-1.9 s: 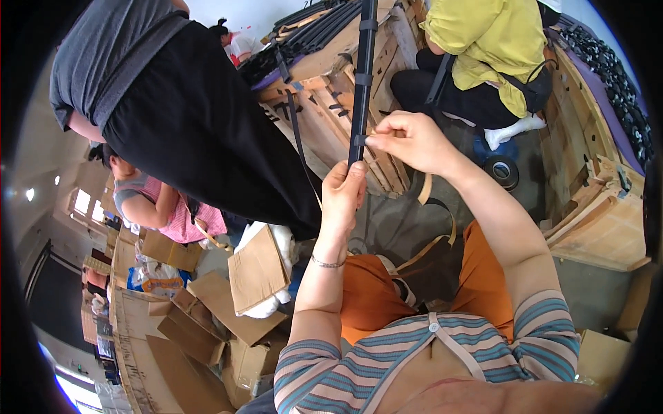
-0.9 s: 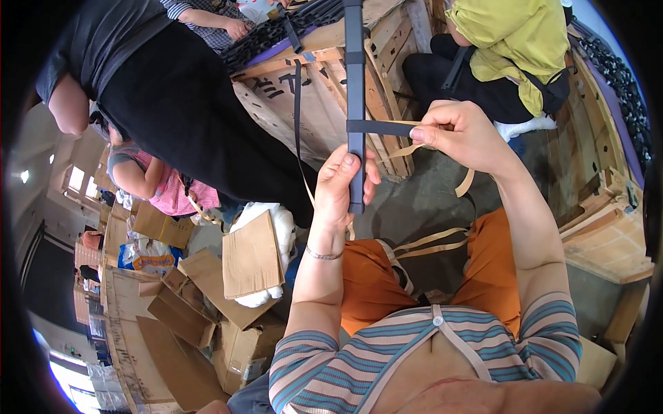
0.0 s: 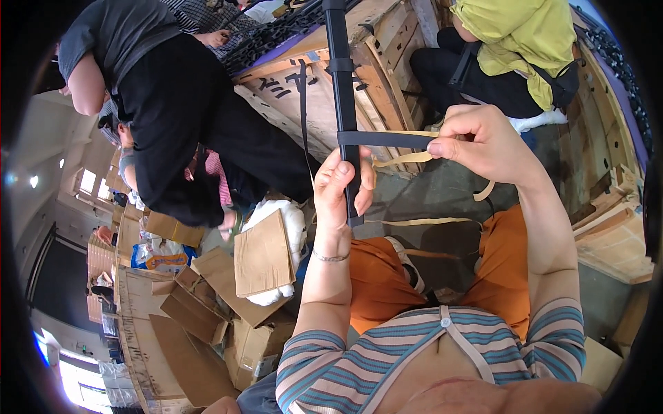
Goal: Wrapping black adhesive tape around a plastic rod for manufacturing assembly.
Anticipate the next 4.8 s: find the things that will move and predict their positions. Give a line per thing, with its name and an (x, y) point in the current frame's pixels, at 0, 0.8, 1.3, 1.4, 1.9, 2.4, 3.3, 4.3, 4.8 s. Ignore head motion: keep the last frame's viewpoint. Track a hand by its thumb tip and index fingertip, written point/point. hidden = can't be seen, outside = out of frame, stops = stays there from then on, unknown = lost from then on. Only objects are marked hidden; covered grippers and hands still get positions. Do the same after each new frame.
black plastic rod: (345, 109) (339, 110) (349, 120) (357, 118) (366, 116) (384, 124) (384, 101) (313, 67) (302, 62)
black tape strip with tan backing: (420, 142) (420, 144) (404, 146) (401, 142) (400, 144) (427, 201) (400, 104) (571, 247) (561, 231)
left hand: (342, 161)/(365, 149) (336, 155)/(359, 146) (336, 167)/(368, 169) (339, 167)/(371, 172) (352, 158)/(381, 167) (371, 204)/(391, 229) (397, 141)/(400, 161) (307, 89)/(313, 95) (300, 75)/(309, 79)
right hand: (433, 149)/(442, 151) (430, 152)/(436, 154) (410, 149)/(417, 155) (404, 150)/(403, 151) (391, 148)/(394, 151) (379, 161)/(384, 166) (374, 115)/(375, 114) unknown

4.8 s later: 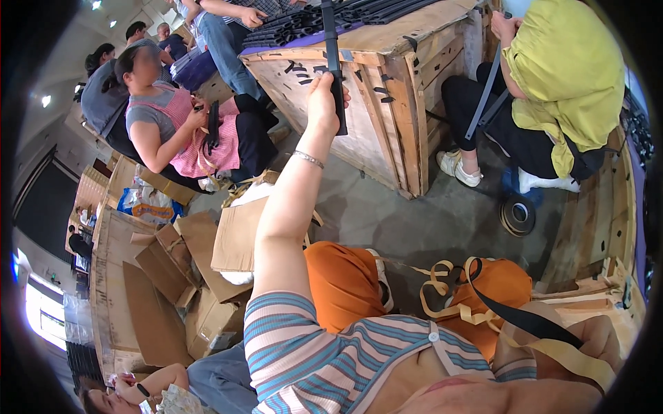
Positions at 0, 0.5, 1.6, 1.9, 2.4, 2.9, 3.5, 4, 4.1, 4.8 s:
black plastic rod: (334, 60) (320, 39) outside outside outside outside outside outside hidden hidden
black plastic rod: hidden hidden hidden hidden hidden hidden outside (353, 27) (367, 27) (331, 1)
black tape strip with tan backing: (529, 329) (524, 311) (501, 173) (529, 212) (528, 224) (529, 209) (514, 195) (497, 202) (500, 203) (462, 192)
black plastic rod: hidden hidden hidden hidden hidden hidden (409, 2) (362, 29) (375, 25) (347, 34)
left hand: (328, 73)/(336, 79) (323, 46)/(325, 47) (303, 0)/(301, 8) (308, 13)/(307, 15) (387, 20)/(378, 15) (380, 20)/(369, 16) (372, 7)/(366, 7) (317, 71)/(309, 70) (336, 66)/(322, 70) (339, 35)/(335, 46)

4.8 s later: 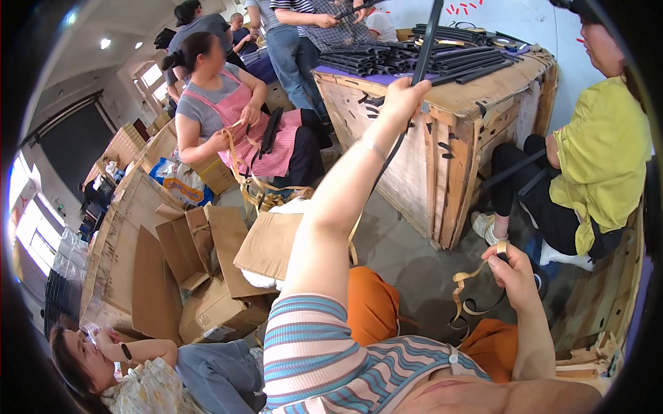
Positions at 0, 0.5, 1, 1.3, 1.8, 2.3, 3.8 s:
black plastic rod: (425, 52) (354, 110) (416, 163) (427, 183) (441, 196) (455, 205) (463, 214)
black tape strip with tan backing: (497, 254) (464, 267) (481, 209) (493, 211) (497, 208) (508, 212) (499, 239)
left hand: (424, 85)/(419, 94) (365, 139)/(386, 148) (407, 173)/(413, 191) (417, 193)/(417, 210) (433, 201)/(436, 219) (443, 214)/(443, 231) (450, 224)/(448, 241)
right hand: (490, 261)/(486, 261) (472, 260)/(474, 272) (488, 203)/(485, 215) (497, 201)/(496, 212) (503, 211)/(502, 222) (510, 213)/(514, 220) (494, 207)/(502, 215)

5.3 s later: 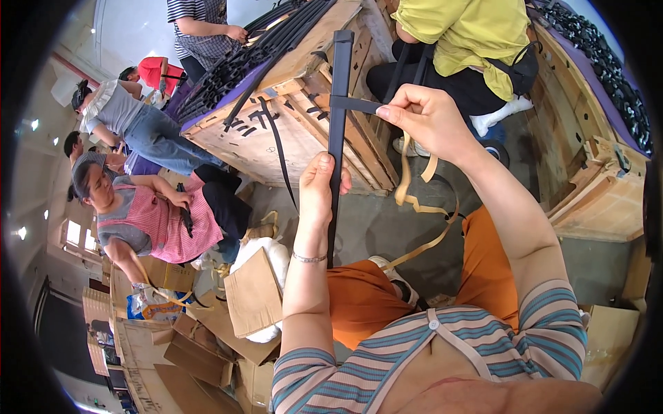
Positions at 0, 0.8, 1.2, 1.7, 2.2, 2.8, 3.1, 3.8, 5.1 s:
black plastic rod: (336, 143) (323, 146) (328, 147) (349, 143) (359, 142) (362, 145) (370, 146) (366, 120) (362, 127)
black tape strip with tan backing: (377, 109) (375, 118) (377, 117) (377, 118) (392, 110) (380, 93) (384, 92) (399, 126) (400, 134)
left hand: (325, 152)/(342, 166) (311, 163)/(341, 175) (311, 158)/(347, 177) (331, 153)/(362, 179) (342, 152)/(372, 178) (346, 148)/(367, 192) (354, 148)/(372, 192) (357, 162)/(368, 175) (355, 172)/(368, 186)
right hand: (382, 112)/(393, 119) (381, 121)/(398, 129) (383, 119)/(402, 128) (378, 122)/(381, 120) (377, 111)/(380, 111) (354, 102)/(340, 99) (380, 96)/(351, 98) (404, 125)/(414, 141) (381, 116)/(389, 119)

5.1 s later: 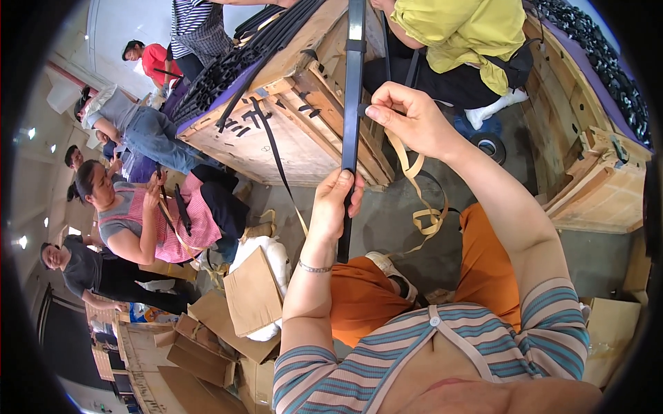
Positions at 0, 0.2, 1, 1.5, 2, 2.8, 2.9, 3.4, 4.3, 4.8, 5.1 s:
black plastic rod: (351, 124) (350, 124) (350, 125) (356, 121) (346, 128) (318, 129) (325, 129) (291, 143) (306, 146) (339, 144) (342, 148)
black tape strip with tan backing: (388, 129) (380, 129) (389, 139) (385, 115) (369, 121) (374, 119) (378, 117) (371, 129) (373, 128) (361, 139) (370, 141)
left hand: (346, 169)/(360, 182) (345, 169)/(359, 183) (348, 171)/(361, 185) (352, 170)/(365, 189) (352, 177)/(350, 176) (318, 180)/(338, 177) (319, 177)/(338, 174) (302, 182)/(322, 177) (292, 195)/(325, 173) (329, 186)/(356, 176) (332, 177)/(358, 190)
right hand: (368, 112)/(377, 114) (366, 114)/(379, 118) (360, 116)/(372, 120) (362, 117)/(371, 117) (371, 120)/(381, 125) (381, 119)/(392, 125) (383, 117)/(396, 122) (380, 129)/(398, 135) (381, 126)/(402, 132) (361, 147)/(359, 141) (357, 144)/(364, 145)

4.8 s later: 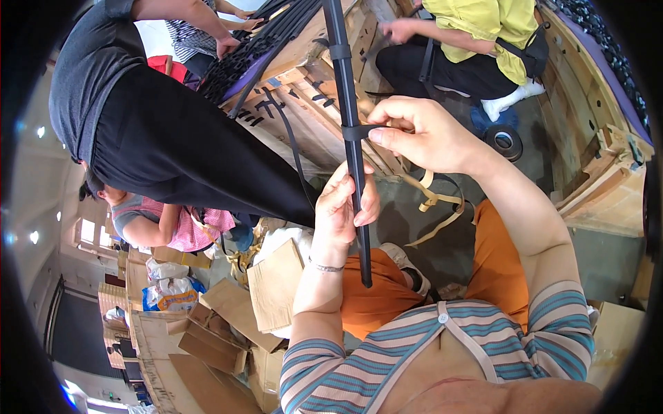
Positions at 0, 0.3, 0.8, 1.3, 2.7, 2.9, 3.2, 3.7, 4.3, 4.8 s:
black plastic rod: (352, 135) (356, 138) (354, 133) (361, 133) (338, 120) (348, 120) (359, 117) stops
black tape strip with tan backing: (375, 129) (385, 131) (360, 121) (376, 105) (384, 117) (384, 124) (393, 136) (390, 129) (384, 127) (383, 134)
left hand: (343, 178)/(370, 167) (345, 168)/(372, 181) (353, 170)/(380, 193) (359, 161)/(375, 187) (345, 161)/(360, 175) (351, 163)/(365, 178) (357, 167)/(371, 183) (358, 169)/(372, 184) (359, 168)/(372, 184) (361, 168)/(378, 185)
right hand: (375, 137)/(373, 132) (372, 135)/(378, 135) (363, 117)/(359, 134) (357, 125)/(348, 124) (393, 116)/(412, 118) (388, 118)/(409, 119) (372, 121)/(380, 125) (371, 115)/(376, 117) stops

